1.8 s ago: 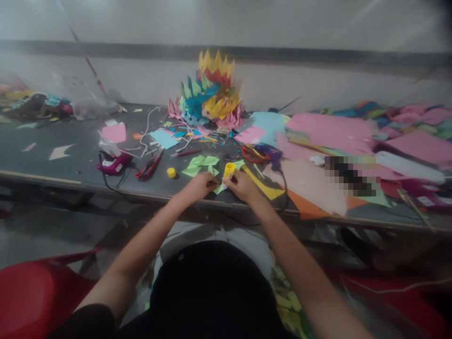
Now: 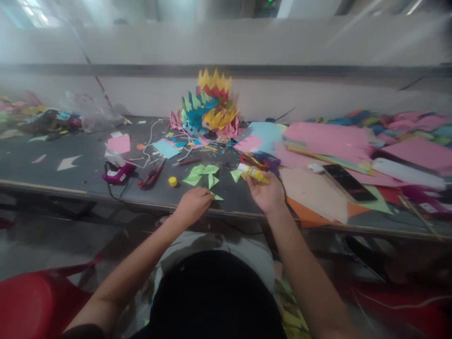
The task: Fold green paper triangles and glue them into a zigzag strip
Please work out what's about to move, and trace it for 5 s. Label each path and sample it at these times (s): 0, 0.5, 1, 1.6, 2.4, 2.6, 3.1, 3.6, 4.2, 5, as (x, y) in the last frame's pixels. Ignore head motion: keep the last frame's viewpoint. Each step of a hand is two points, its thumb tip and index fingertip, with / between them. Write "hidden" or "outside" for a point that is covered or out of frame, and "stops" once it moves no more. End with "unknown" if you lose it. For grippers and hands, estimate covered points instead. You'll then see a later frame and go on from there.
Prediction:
yellow glue stick: (254, 173) (251, 170) (246, 178) stops
green paper triangle: (213, 181) (213, 181) (212, 177) (232, 190) (235, 202) (232, 201) (228, 200) (230, 201) (229, 200) (223, 199)
left hand: (211, 197)/(213, 199) (208, 181)/(206, 182) (215, 179)/(210, 181) (235, 202)/(226, 197) (211, 194)/(212, 195) (212, 194)/(213, 195) (214, 196)/(214, 197) (214, 195)/(215, 196) (214, 197)/(215, 197) (214, 199)/(217, 200)
right hand: (262, 171)/(257, 170) (247, 178)/(250, 171) (238, 188)/(246, 177) (233, 196)/(234, 192) (234, 198)/(233, 201) (231, 197)/(230, 200) (230, 195)/(228, 198) (232, 195)/(229, 199) (230, 195)/(228, 199) (224, 193)/(221, 197)

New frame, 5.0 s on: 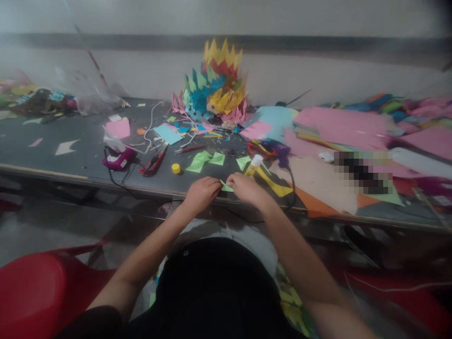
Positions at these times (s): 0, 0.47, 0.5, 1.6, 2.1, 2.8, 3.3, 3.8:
left hand: (220, 188)/(222, 188) (219, 189)/(222, 190) (219, 189)/(222, 190) (219, 190)/(223, 190) (223, 194)/(224, 191) (223, 204)/(226, 189) (224, 205)/(228, 190) (224, 191)/(225, 188)
right hand: (230, 182)/(227, 186) (229, 186)/(230, 188) (229, 186)/(230, 188) (229, 183)/(230, 186) (229, 186)/(229, 185) (232, 202)/(230, 189) (229, 200)/(226, 188) (232, 192)/(226, 190)

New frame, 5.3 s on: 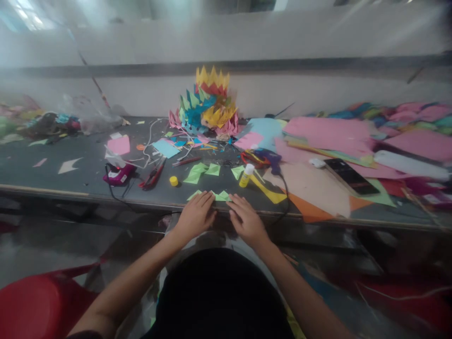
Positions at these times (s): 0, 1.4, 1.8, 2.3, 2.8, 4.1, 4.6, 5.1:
yellow glue stick: (246, 175) (230, 180) (228, 183) (229, 181) (230, 180) stops
left hand: (214, 211)/(217, 195) (224, 209)/(223, 195) (223, 209)/(222, 195) (223, 209)/(222, 196) (223, 209)/(223, 196) (218, 189)/(221, 189) stops
right hand: (232, 212)/(224, 202) (224, 184)/(226, 184) (223, 188)/(224, 186) (224, 185)/(225, 183) (226, 184)/(228, 181) (225, 182)/(227, 182) (225, 183)/(226, 182) (227, 181)/(231, 180)

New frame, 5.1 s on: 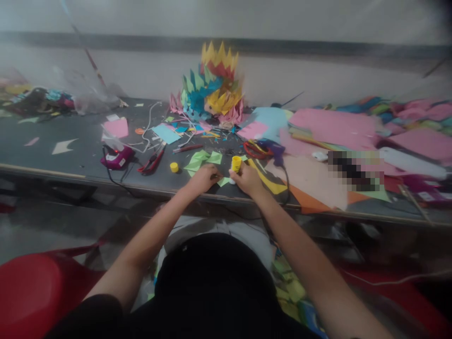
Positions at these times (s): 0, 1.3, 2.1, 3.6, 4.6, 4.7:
yellow glue stick: (235, 167) (250, 164) stops
green zigzag paper strip: (217, 180) (208, 178) (206, 175) (204, 177) stops
green paper triangle: (215, 158) (215, 158) (232, 172) (242, 187) (230, 184) (229, 184)
left hand: (221, 177)/(222, 178) (213, 177)/(214, 179) (230, 176)/(224, 178) (220, 186)/(222, 179) stops
right hand: (230, 170)/(233, 169) (243, 180)/(238, 172) (240, 172)/(238, 164) (244, 191)/(244, 187) (236, 183)/(233, 181) (234, 181)/(231, 178)

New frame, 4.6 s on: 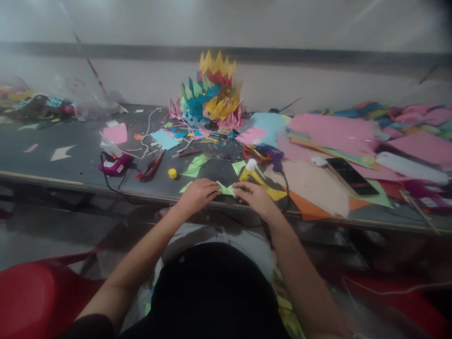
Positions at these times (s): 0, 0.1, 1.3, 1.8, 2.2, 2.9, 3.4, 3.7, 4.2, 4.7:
green zigzag paper strip: (201, 186) (201, 188) (200, 190) (200, 190) (199, 190) (200, 190) (202, 194) (202, 193) (203, 193) (200, 196)
green paper triangle: (229, 190) (227, 190) (223, 194) (222, 193) (221, 194) (222, 193) (228, 193) (224, 193) (225, 192) (221, 196)
left hand: (220, 193)/(221, 190) (220, 194)/(221, 190) (218, 198)/(220, 197) (219, 197)/(220, 198) (216, 197)/(220, 196) (218, 197)/(219, 199) (222, 210)/(223, 194) (222, 210)/(221, 197) (221, 207)/(223, 196) (212, 204)/(216, 201)
right hand: (234, 190)/(231, 188) (232, 188)/(230, 185) (226, 192)/(225, 195) (225, 191)/(224, 194) (224, 192)/(224, 195) (224, 192)/(224, 195) (223, 190)/(225, 192) (226, 195)/(221, 192) (226, 203)/(222, 192) (223, 210)/(216, 198)

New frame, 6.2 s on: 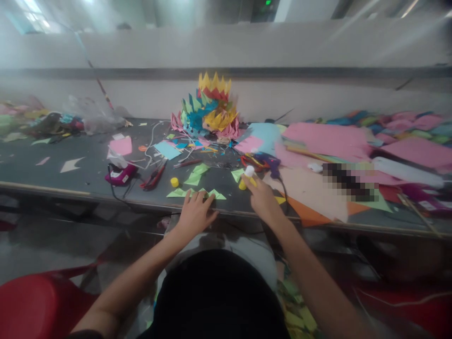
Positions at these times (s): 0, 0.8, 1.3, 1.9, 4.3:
yellow glue stick: (246, 178) (225, 184) (222, 183) (223, 183) (245, 172)
right hand: (255, 192)/(241, 177) (221, 190)/(219, 189) (219, 192)/(220, 190) (220, 192)/(222, 192) (240, 172)/(238, 175)

